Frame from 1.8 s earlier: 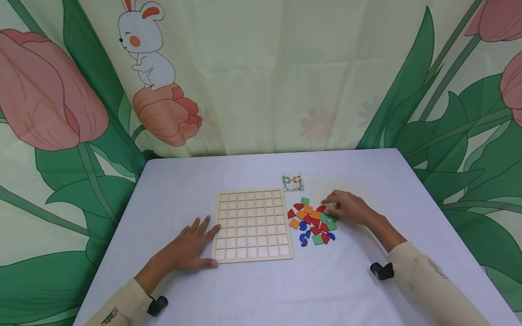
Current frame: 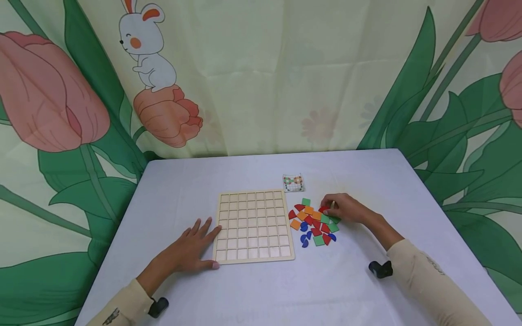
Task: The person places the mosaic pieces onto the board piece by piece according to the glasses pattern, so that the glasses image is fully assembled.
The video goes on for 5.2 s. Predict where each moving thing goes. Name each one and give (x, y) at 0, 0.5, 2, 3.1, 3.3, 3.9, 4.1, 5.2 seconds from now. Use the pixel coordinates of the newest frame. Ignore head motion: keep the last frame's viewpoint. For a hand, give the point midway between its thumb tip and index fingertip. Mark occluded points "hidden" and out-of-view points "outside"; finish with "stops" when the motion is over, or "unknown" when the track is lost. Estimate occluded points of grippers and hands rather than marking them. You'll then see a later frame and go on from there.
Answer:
red quarter-circle tile: (324, 208) (320, 205) (292, 205) (280, 201) stops
right hand: (325, 212) (319, 207) (294, 206) (280, 203) (281, 203) (280, 204) (280, 204) (306, 205)

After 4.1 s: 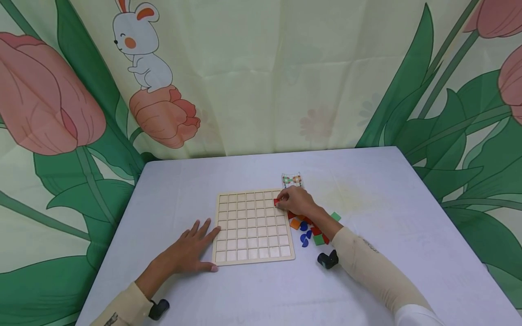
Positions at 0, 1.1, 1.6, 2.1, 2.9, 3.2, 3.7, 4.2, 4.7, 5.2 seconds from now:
orange square tile: (315, 215) (315, 215) (315, 215) (317, 213) (318, 213) (316, 209) (310, 208) (301, 207) (294, 203) (290, 203)
right hand: (279, 204) (306, 204) (316, 214) (318, 214) (318, 214) (316, 209) (311, 211) (303, 208) (296, 205) (291, 204)

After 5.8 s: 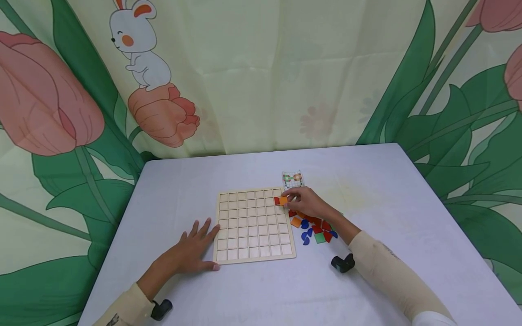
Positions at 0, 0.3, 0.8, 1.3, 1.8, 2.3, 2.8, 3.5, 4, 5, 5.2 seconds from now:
orange square tile: (283, 201) (279, 200) (273, 199) (269, 200) stops
right hand: (285, 202) (281, 202) (276, 202) (272, 202) (271, 203) (272, 200) (289, 198) (312, 200) (317, 215) (318, 223) (317, 222)

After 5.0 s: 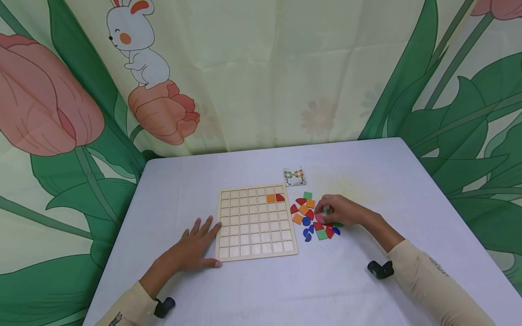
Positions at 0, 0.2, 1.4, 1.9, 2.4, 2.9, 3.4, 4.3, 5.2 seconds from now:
red quarter-circle tile: (321, 217) (320, 215) (294, 204) (283, 200) (276, 197) (266, 197) (264, 198) stops
right hand: (320, 220) (319, 219) (295, 206) (284, 201) (276, 201) (267, 198) (265, 199) (266, 200) (270, 197)

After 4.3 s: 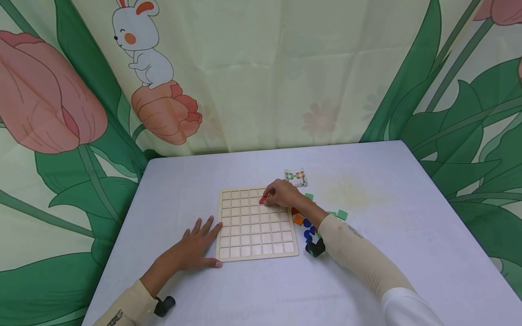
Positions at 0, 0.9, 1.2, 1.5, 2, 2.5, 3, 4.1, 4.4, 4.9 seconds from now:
orange square tile: hidden hidden (311, 206) (311, 206) (311, 206) (312, 205) (313, 203) (299, 200) (290, 200) (280, 202)
right hand: (267, 201) (271, 197) (290, 194) (308, 197) (313, 203) (313, 206) (313, 207) (300, 201) (293, 202) (282, 203)

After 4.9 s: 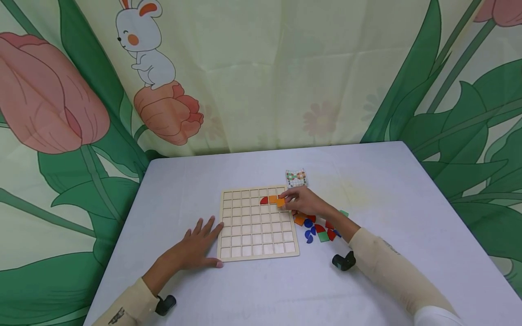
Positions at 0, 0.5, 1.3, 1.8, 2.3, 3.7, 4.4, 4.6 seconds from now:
orange square tile: (281, 203) (272, 205) (264, 208) stops
right hand: (283, 204) (274, 205) (267, 211) (267, 211) (270, 209) (314, 214) (317, 222) (317, 222)

